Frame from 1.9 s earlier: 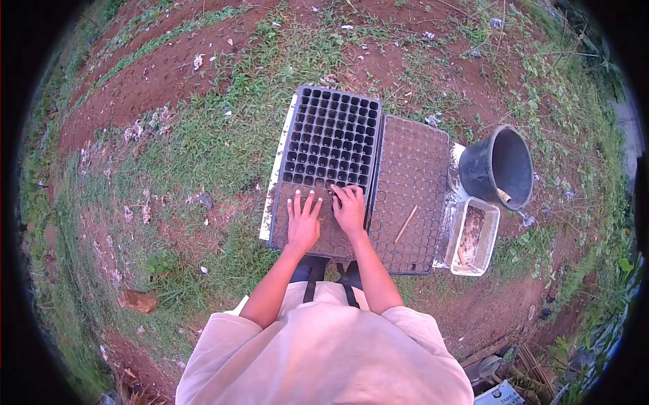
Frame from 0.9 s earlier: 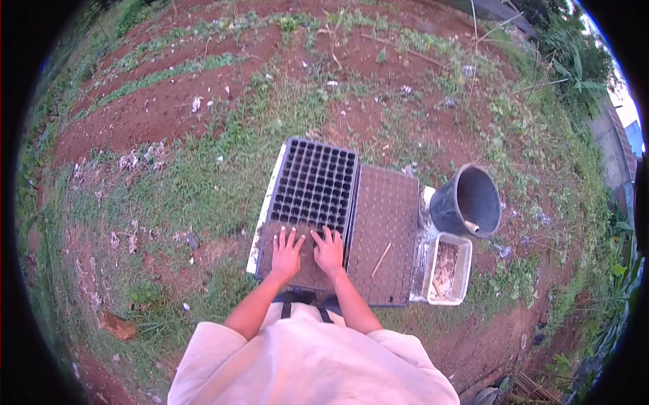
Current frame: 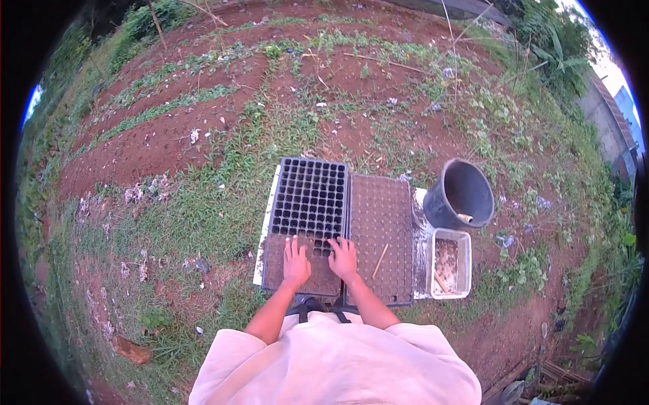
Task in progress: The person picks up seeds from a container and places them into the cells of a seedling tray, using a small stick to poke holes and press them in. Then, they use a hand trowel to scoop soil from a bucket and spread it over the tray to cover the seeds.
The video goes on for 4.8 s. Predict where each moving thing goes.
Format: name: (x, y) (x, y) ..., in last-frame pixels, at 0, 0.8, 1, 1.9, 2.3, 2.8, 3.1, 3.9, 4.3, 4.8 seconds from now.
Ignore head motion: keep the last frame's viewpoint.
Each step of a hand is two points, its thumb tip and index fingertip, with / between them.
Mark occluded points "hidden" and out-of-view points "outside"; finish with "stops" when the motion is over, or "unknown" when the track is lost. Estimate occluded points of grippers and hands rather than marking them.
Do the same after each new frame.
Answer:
thin wooden stick: (380, 261) (380, 261) (380, 258) (342, 263) (326, 258) (319, 254) (321, 250) (315, 254) (318, 254) (322, 253)
left hand: (305, 262)/(304, 247) (352, 278)/(356, 264) (351, 282)/(353, 266) (318, 284)/(316, 270) (302, 274)/(303, 257) (298, 267)/(302, 250) stops
right hand: (332, 256)/(328, 241) (376, 270)/(381, 266) (374, 269)/(380, 272) (355, 272)/(356, 269) (338, 265)/(338, 262) (332, 262)/(332, 259) (332, 261)/(332, 258) (325, 266)/(326, 262) (328, 267)/(329, 265) (330, 265)/(331, 263)

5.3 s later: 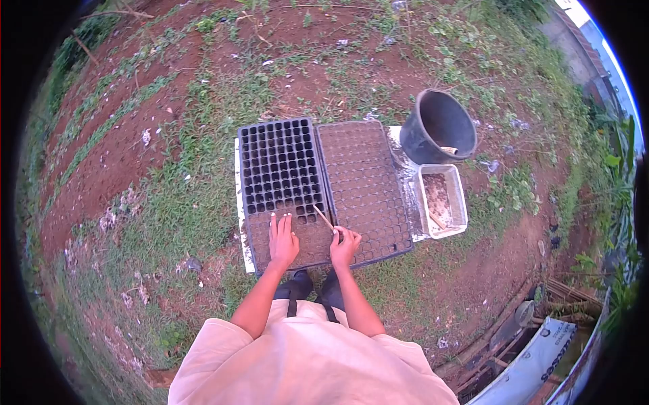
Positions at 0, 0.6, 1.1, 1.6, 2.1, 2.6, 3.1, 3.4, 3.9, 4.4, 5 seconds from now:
thin wooden stick: (324, 219) (352, 216) stops
metal hand trowel with patterned handle: (446, 150) (446, 150) (446, 150) (446, 150) (446, 150) (442, 140) (439, 127) (431, 138) (441, 136) (454, 131) (458, 131)
left hand: (293, 235)/(289, 216) (316, 238)/(316, 219) (335, 217)/(333, 201) (404, 176)/(401, 163) (435, 133)/(431, 119) (428, 128)/(419, 108) (429, 128)/(421, 109) (429, 129)/(423, 110) stops
right hand: (336, 231)/(337, 227) (359, 234)/(364, 230) (379, 219)/(380, 212) (444, 174)/(446, 168) (457, 140)/(459, 134) (445, 149)/(444, 147) (439, 138)/(439, 133) (435, 139)/(433, 138) (445, 137)/(444, 137) (462, 138)/(460, 135) (462, 143)/(464, 137)

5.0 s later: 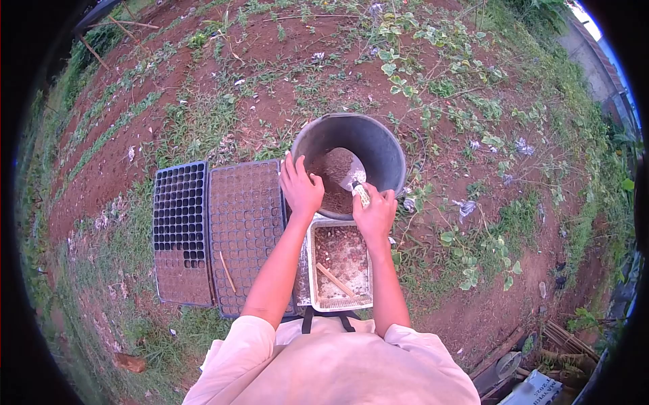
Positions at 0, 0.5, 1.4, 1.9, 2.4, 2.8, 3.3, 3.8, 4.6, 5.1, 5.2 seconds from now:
metal hand trowel with patterned handle: (352, 177) (347, 183) (233, 230) (189, 268) (185, 272) (180, 273) (181, 275) (205, 267) (353, 191) (352, 172) (350, 168)
left hand: (310, 176)/(299, 156) (309, 176)/(299, 157) (206, 251)/(193, 236) (181, 283)/(175, 268) (188, 282)/(182, 265) (188, 283)/(184, 266) (188, 283)/(184, 266) (185, 272)/(182, 261) (292, 193)/(286, 174) (313, 179)/(299, 154) (313, 178)/(299, 153)
right hand: (358, 196)/(365, 185) (358, 196)/(365, 190) (253, 242)/(257, 229) (201, 277)/(205, 266) (191, 278)/(198, 268) (186, 279)/(192, 269) (188, 285)/(193, 274) (218, 281)/(219, 272) (366, 211)/(372, 199) (357, 180)/(363, 171) (353, 175)/(359, 167)

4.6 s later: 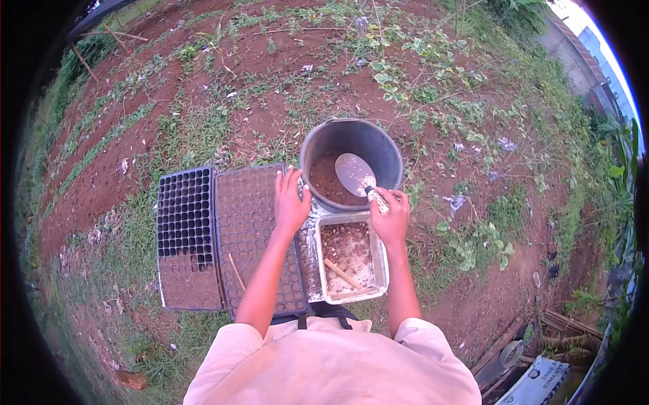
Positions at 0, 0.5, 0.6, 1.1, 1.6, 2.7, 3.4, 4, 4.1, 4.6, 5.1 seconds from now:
metal hand trowel with patterned handle: (362, 182) (356, 170) (353, 167) (339, 175) (341, 170) (355, 180) (244, 233) (205, 273) (205, 272) (198, 275) (191, 278)
left hand: (305, 188)/(299, 171) (321, 177)/(308, 155) (321, 176)/(308, 154) (321, 177)/(310, 160) (320, 177)/(312, 164) (310, 188)/(304, 174) (212, 258)/(210, 249) (197, 291)/(192, 279) (197, 289)/(191, 275) stops
right hand: (374, 200)/(379, 189) (361, 176)/(366, 169) (357, 173)/(361, 166) (342, 177)/(346, 173) (349, 175)/(352, 171) (373, 192)/(375, 185) (264, 239)/(264, 229) (217, 278)/(219, 269) (216, 277)/(218, 269) (207, 284)/(209, 275) (198, 286)/(201, 277)

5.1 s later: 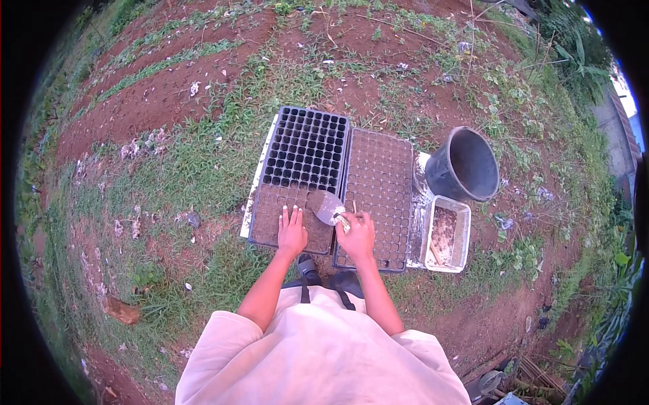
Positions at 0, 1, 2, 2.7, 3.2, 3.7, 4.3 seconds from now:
metal hand trowel with patterned handle: (332, 212) (334, 212) (331, 215) (366, 211) (445, 199) (487, 178) (468, 168)
left hand: (303, 229)/(299, 208) (298, 227)/(299, 209) (298, 226)/(299, 209) (317, 214)/(316, 201) (393, 187)/(392, 184) (455, 161)/(450, 140) (451, 161)/(449, 139)
right hand: (340, 222)/(345, 213) (339, 224)/(343, 216) (337, 237)/(341, 224) (371, 234)/(378, 222) (445, 225)/(454, 217) (491, 191)/(495, 185) (469, 179)/(469, 170)

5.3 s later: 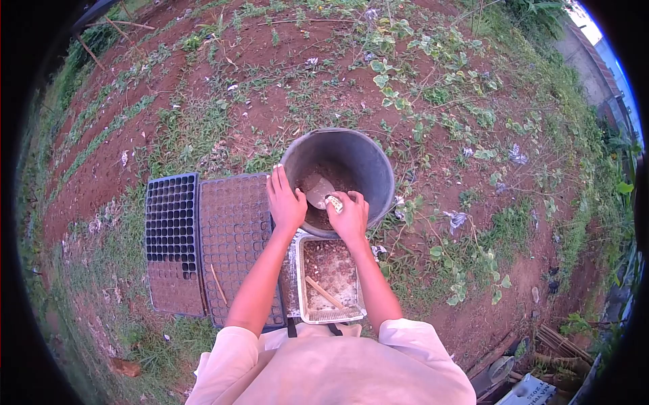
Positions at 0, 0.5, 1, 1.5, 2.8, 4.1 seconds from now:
metal hand trowel with patterned handle: (323, 195) (333, 202) (334, 208) (322, 214) (173, 292) (174, 293)
right hand: (330, 203)/(335, 194) (338, 218)/(344, 208) (339, 228)/(347, 217) (333, 235)/(340, 223) (182, 306)/(181, 296) (181, 310)/(180, 302)

